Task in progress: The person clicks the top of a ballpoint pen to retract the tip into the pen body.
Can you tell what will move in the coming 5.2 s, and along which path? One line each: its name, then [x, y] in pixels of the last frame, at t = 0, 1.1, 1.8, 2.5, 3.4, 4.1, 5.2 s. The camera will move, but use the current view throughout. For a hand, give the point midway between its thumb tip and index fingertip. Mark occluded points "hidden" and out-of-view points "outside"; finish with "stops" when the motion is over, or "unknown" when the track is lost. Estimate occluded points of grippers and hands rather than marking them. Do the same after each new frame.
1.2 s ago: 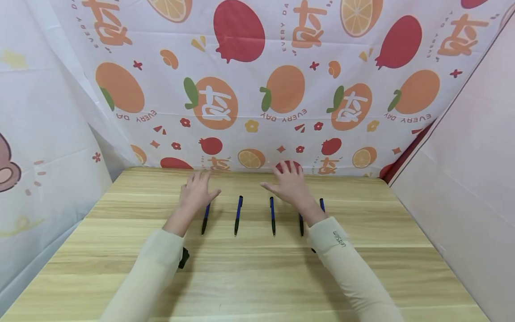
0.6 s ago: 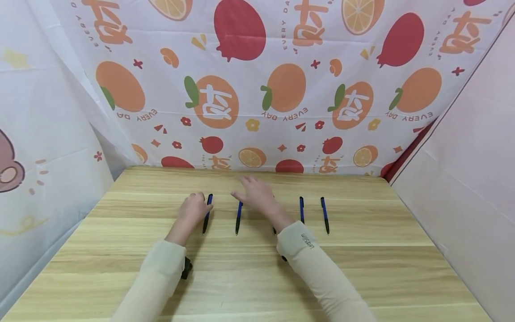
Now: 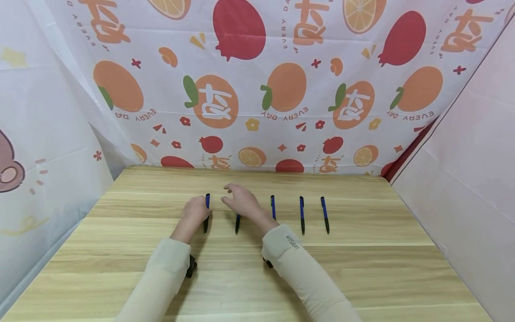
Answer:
blue and black ballpoint pen: [207, 213] [215, 210] [217, 209] stops
left hand: [192, 212] [201, 207] [204, 207] stops

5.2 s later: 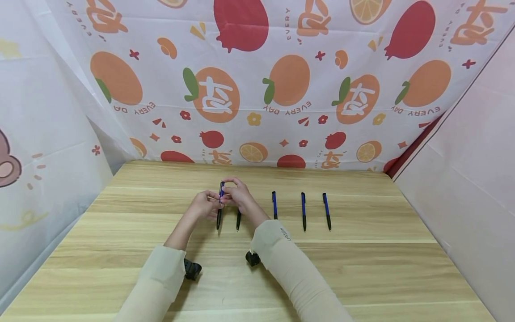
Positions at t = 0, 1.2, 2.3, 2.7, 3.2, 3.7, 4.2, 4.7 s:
blue and black ballpoint pen: [220, 206] [223, 208] [223, 208] [222, 207] [221, 206] [220, 206] [215, 204] [210, 207]
left hand: [207, 203] [210, 204] [210, 204] [209, 205] [208, 204] [208, 203] [202, 202] [197, 206]

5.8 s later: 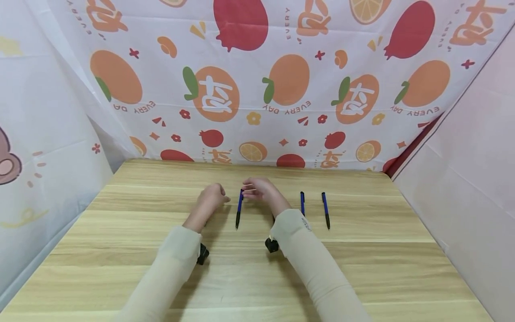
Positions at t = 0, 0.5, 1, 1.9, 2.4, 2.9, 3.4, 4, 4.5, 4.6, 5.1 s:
left hand: [212, 199] [224, 208] [226, 209] [227, 205] stops

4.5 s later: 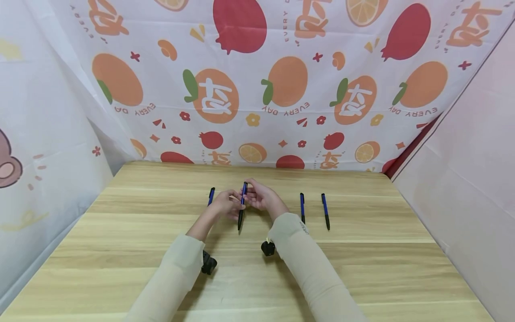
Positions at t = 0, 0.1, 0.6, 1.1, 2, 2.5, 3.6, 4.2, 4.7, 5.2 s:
right hand: [230, 185] [230, 185] [230, 185] [230, 185] [230, 186] [229, 186] [227, 190] [225, 195] stops

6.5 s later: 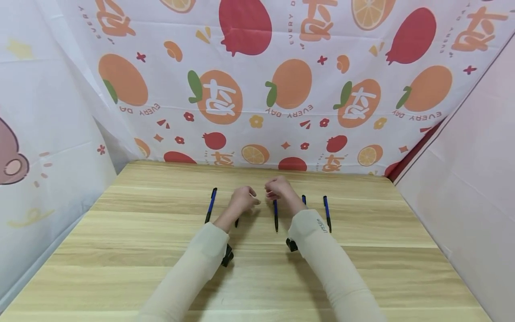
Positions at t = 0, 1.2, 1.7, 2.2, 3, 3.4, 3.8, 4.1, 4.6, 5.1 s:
left hand: [244, 200] [263, 213] [263, 212] [261, 210] [259, 207] stops
right hand: [252, 186] [266, 199] [265, 199] [264, 192] [259, 188] stops

